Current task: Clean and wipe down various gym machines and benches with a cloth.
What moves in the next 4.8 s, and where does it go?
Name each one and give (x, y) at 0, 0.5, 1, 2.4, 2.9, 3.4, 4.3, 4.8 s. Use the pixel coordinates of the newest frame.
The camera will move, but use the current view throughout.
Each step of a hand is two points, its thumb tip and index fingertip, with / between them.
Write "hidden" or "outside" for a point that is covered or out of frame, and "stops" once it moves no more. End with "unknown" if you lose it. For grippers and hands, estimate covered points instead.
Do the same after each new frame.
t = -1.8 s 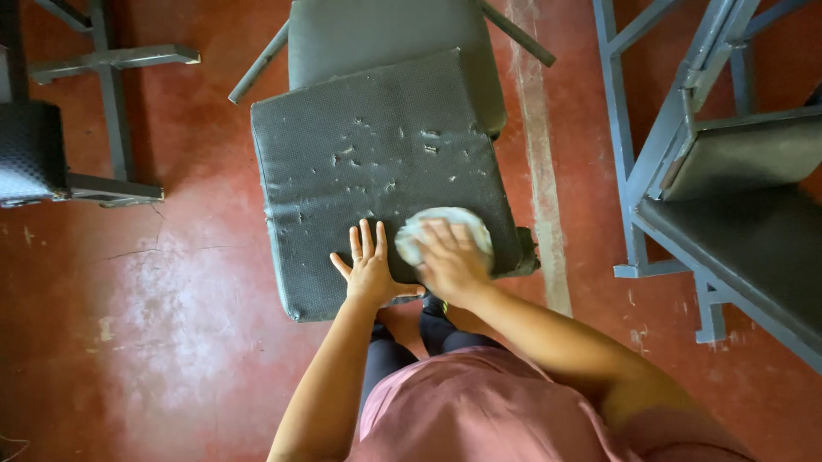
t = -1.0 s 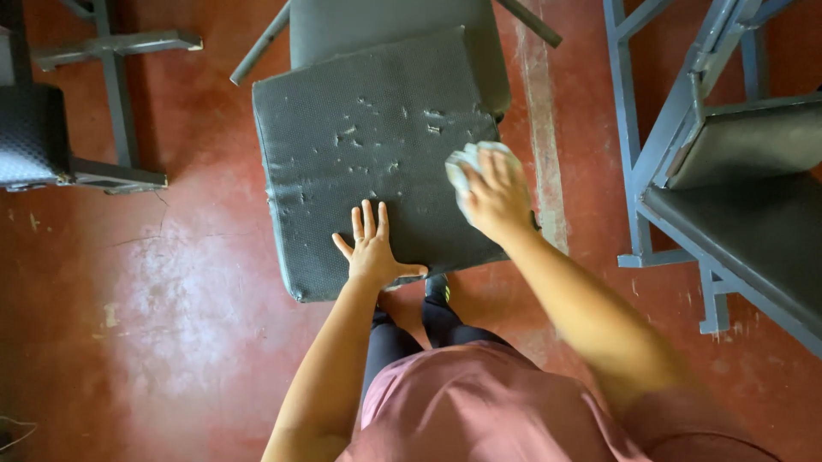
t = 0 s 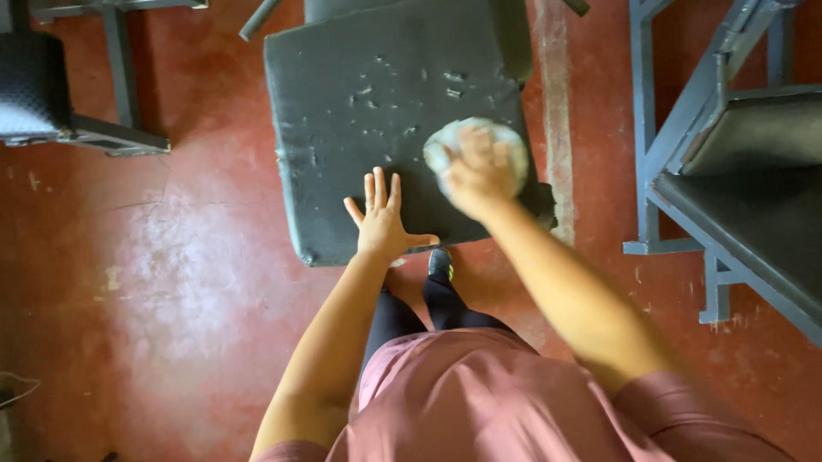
pale cleaning cloth: (475, 159) (375, 231) (430, 233) outside (337, 263) (354, 235) (455, 161) (491, 187)
worn black square cushion pad: (402, 131) (402, 131) (420, 141) (569, 293) (511, 273) (515, 238) (363, 210) (378, 199)
left hand: (432, 243)/(393, 175) (343, 232)/(332, 209) (367, 246)/(375, 216) (325, 255)/(317, 230) (329, 242)/(208, 163) (331, 233)/(270, 189) (409, 238)/(349, 87) (423, 209)/(393, 154)
right hand: (451, 171)/(449, 155) (356, 262)/(335, 246) (417, 265)/(394, 230) outside (351, 273)/(283, 252) (356, 247)/(298, 205) (431, 229)/(382, 159) (416, 235)/(429, 159)

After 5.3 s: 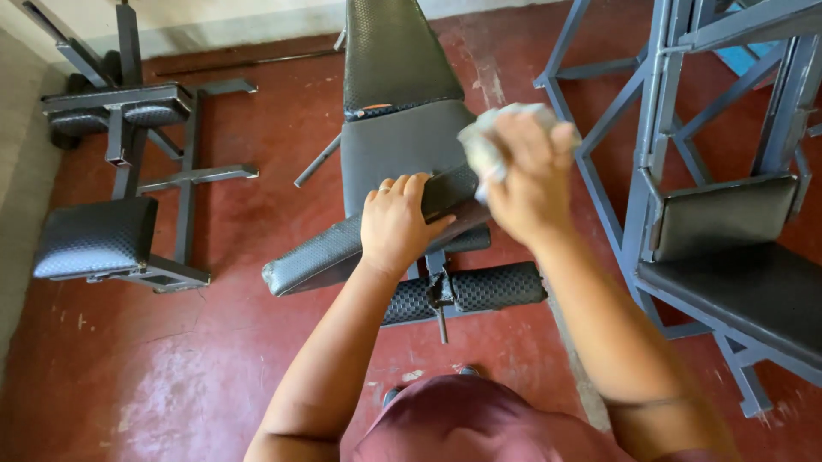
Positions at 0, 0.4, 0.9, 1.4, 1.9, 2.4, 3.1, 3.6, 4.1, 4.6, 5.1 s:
pale cleaning cloth: (511, 144) (505, 169) (519, 147) (449, 191) (401, 206) (525, 139) (505, 144) (526, 136) (560, 138) (417, 188) (387, 218)
worn black square cushion pad: (424, 216) (418, 235) (414, 220) (396, 232) (515, 196) (481, 190) (453, 198) (437, 218) (443, 216) (394, 234) (406, 228)
left hand: (449, 224)/(424, 181) (455, 238)/(432, 197) (442, 230)/(413, 192) (433, 239)/(416, 190) (413, 231)/(385, 192) (406, 228)/(377, 193) (360, 250)/(337, 209) (423, 235)/(400, 195) (426, 248)/(402, 207) (382, 250)/(364, 213) (351, 263)/(315, 253)
right hand: (487, 175)/(483, 141) (473, 199)/(468, 162) (497, 166)/(500, 136) (438, 183)/(444, 183) (375, 226)/(379, 192) (495, 148)/(508, 115) (485, 145)/(489, 131) (497, 145)/(506, 109) (528, 131)/(533, 115) (418, 199)/(414, 180) (375, 276)/(353, 204)

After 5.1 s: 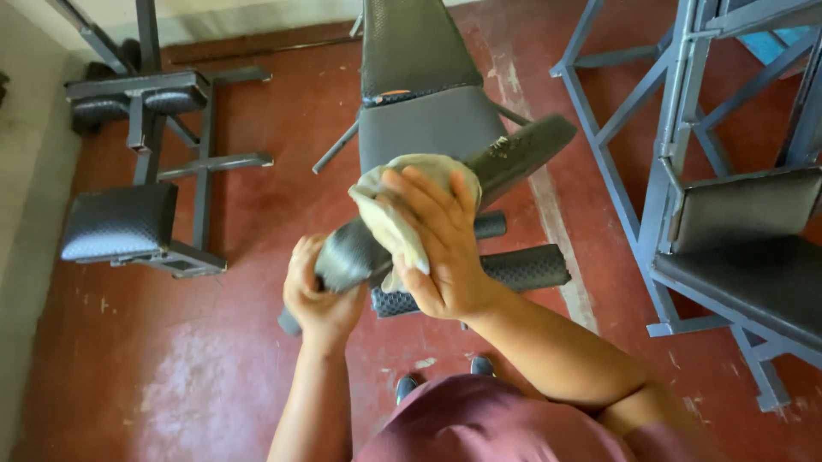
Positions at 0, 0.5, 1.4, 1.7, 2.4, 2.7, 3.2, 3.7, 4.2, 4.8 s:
pale cleaning cloth: (414, 208) (565, 116) (582, 116) (572, 89) (436, 299) (430, 243) (427, 241) (437, 179) (396, 202) (423, 230)
worn black square cushion pad: (430, 218) (439, 212) (443, 208) (436, 156) (465, 248) (465, 233) (459, 215) (456, 218) (463, 222) (460, 212)
left hand: (373, 254)/(338, 243) (360, 256)/(330, 225) (437, 226)/(405, 195) (384, 216)/(337, 200) (375, 263)/(379, 280) (381, 258)/(378, 260) (387, 251)/(376, 243) (388, 250)/(372, 244) (392, 253)/(377, 243) (379, 244)/(372, 237)
right hand: (402, 266)/(379, 194) (570, 101)/(575, 80) (578, 106)/(583, 90) (573, 88)/(568, 85) (412, 329)/(407, 297) (407, 247)/(405, 233) (409, 253)/(400, 236) (418, 182)/(417, 165) (383, 211)/(377, 197) (406, 245)/(403, 228)

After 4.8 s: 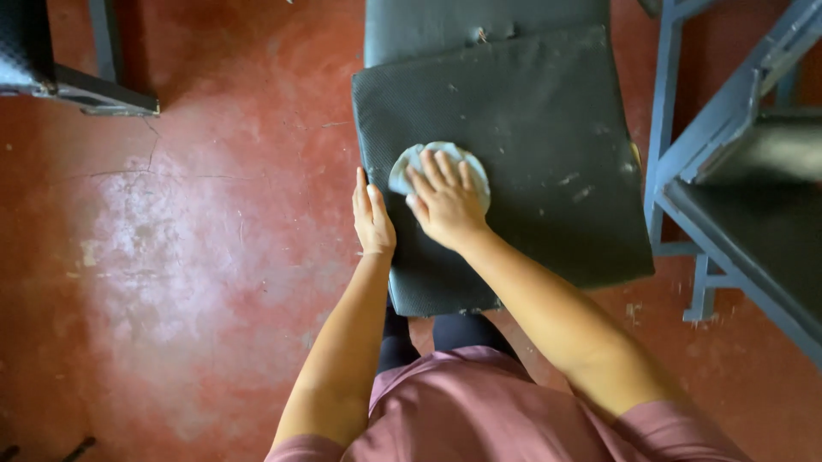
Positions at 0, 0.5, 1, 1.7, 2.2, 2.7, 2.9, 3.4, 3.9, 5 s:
pale cleaning cloth: (439, 182) (454, 255) (435, 248) (507, 250) (480, 201) (466, 165) (485, 96) (444, 89) (504, 139) (545, 132)
worn black square cushion pad: (501, 169) (495, 182) (492, 175) (495, 167) (504, 172) (483, 160) (470, 160) stops
left hand: (373, 191)/(360, 171) (370, 188)/(356, 171) (369, 184)/(356, 167) (373, 177)/(357, 160) (375, 176)/(360, 163) (430, 173)/(415, 147) (436, 177)/(412, 158) (429, 181)/(404, 159) stops
right hand: (412, 203)/(409, 171) (467, 233)/(460, 219) (405, 257)/(411, 220) (486, 242)/(492, 212) (501, 183)/(486, 181) (433, 173)/(432, 148) (450, 103)/(451, 76) (417, 102)/(409, 73) (483, 140)/(480, 119) (513, 135)/(523, 106)

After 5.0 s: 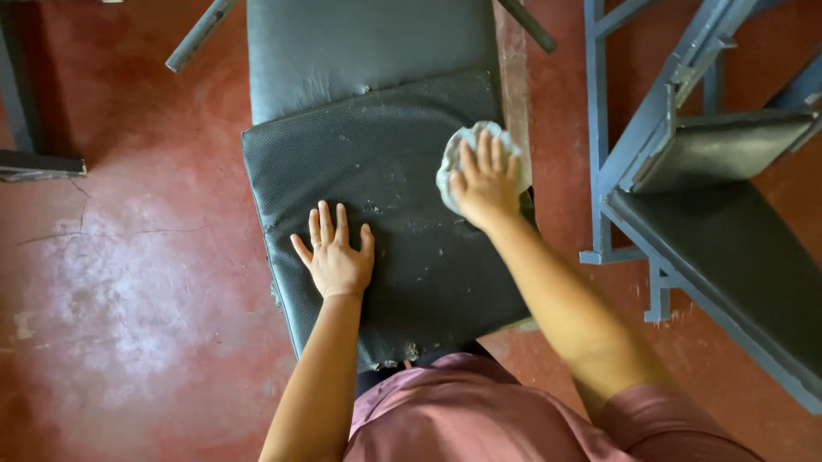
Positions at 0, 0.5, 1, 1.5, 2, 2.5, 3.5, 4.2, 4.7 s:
pale cleaning cloth: (483, 168) (508, 247) (482, 279) (479, 282) (472, 266) (462, 256) (553, 263) outside outside
worn black square cushion pad: (392, 223) (392, 223) (392, 223) (392, 223) (392, 223) (392, 223) (417, 228) outside outside
left hand: (367, 228)/(341, 205) (368, 227)/(341, 205) (369, 226)/(341, 203) (372, 224)/(343, 198) (386, 235)/(382, 208) (388, 239)/(382, 211) (390, 239)/(379, 210) (515, 363)/(561, 348) (452, 343)/(429, 285)
right hand: (452, 174)/(459, 144) (473, 249)/(476, 229) (449, 281)/(444, 254) (446, 285)/(446, 257) (442, 261)/(450, 233) (432, 256)/(438, 230) (543, 262)/(572, 230) outside outside

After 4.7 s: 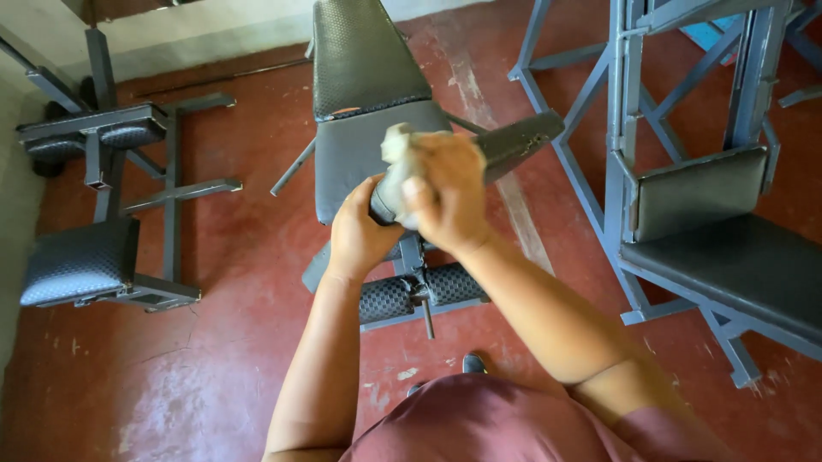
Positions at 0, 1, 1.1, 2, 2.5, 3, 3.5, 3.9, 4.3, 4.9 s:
pale cleaning cloth: (417, 172) (443, 172) (449, 180) (446, 183) (536, 163) (445, 174) (432, 170) (472, 151) (476, 147) (423, 172)
worn black square cushion pad: (430, 193) (432, 201) (434, 204) (428, 195) (417, 190) (428, 192) (389, 191) (369, 223) (352, 218) (434, 187)
left hand: (412, 223)/(390, 181) (432, 211)/(432, 164) (430, 218)/(440, 163) (439, 218)/(416, 172) (410, 208)/(367, 169) (392, 219)/(347, 178) (374, 226)/(332, 151) (400, 235)/(364, 172) (365, 223)/(348, 204) (382, 240)/(335, 191)
right hand: (405, 181)/(399, 156) (436, 178)/(440, 162) (443, 192)/(444, 166) (432, 188)/(435, 161) (531, 151)/(530, 157) (428, 209)/(440, 158) (432, 198)/(423, 157) (458, 165)/(465, 141) (479, 146)/(474, 145) (397, 174)/(409, 172)

